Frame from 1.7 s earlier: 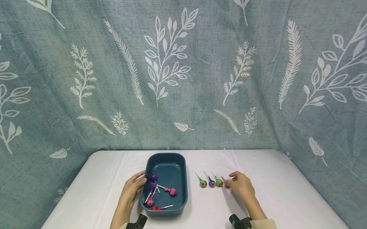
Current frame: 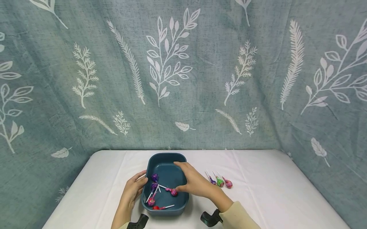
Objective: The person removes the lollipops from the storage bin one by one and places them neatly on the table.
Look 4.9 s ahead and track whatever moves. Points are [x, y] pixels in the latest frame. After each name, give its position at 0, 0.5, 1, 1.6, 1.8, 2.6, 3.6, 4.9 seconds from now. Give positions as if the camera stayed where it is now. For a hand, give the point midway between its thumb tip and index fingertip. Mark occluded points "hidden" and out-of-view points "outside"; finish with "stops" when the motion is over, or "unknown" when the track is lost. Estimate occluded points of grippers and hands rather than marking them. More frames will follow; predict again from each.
pink lollipop: [171, 191] [171, 191] [171, 191] [171, 190] [171, 190] [169, 187] [177, 176] [211, 172]
right hand: [179, 173] [172, 182] [171, 190] [173, 193] [174, 193] [173, 188] [180, 177] [212, 171]

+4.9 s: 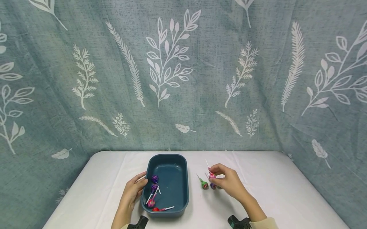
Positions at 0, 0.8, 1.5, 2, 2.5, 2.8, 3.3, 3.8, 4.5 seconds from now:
pink lollipop: [212, 174] [229, 174] [238, 179] [237, 182] stops
right hand: [213, 173] [230, 171] [237, 175] [238, 180] [236, 180] [236, 180] [236, 179] [238, 177] [225, 171]

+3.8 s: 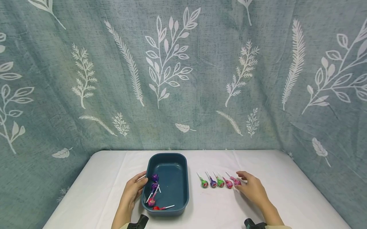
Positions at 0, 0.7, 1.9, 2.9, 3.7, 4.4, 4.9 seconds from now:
right hand: [238, 176] [226, 171] [179, 173] [163, 180] [161, 186] [164, 189] [166, 189]

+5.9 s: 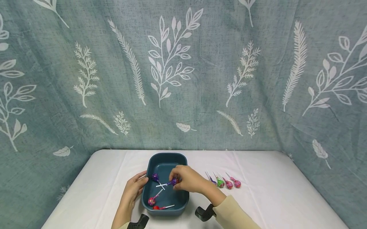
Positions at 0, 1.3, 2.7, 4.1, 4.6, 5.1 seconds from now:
purple lollipop: [173, 183] [204, 176] [247, 178] stops
right hand: [177, 182] [206, 175] [247, 176] stops

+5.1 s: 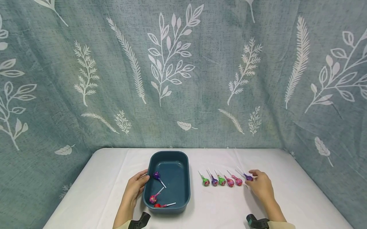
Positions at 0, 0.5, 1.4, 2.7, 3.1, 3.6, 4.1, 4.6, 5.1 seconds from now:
purple lollipop: [158, 177] [158, 177] [158, 177] [158, 176] [158, 177] [160, 178] [167, 175] [173, 173] [182, 169]
right hand: [250, 174] [240, 167] [188, 161] [162, 174] [164, 174] [167, 176] [172, 174] [177, 173] [186, 169]

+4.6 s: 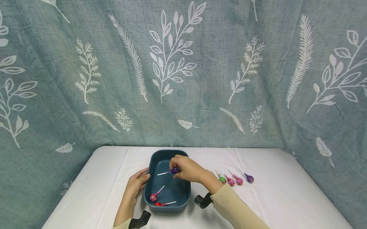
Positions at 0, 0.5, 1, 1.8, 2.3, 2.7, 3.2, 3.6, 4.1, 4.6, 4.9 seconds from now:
purple lollipop: [173, 171] [183, 167] [194, 167] [230, 172] [258, 175] [263, 175] [259, 176] stops
right hand: [177, 172] [186, 167] [197, 167] [231, 171] [256, 173] [262, 173] [259, 174] stops

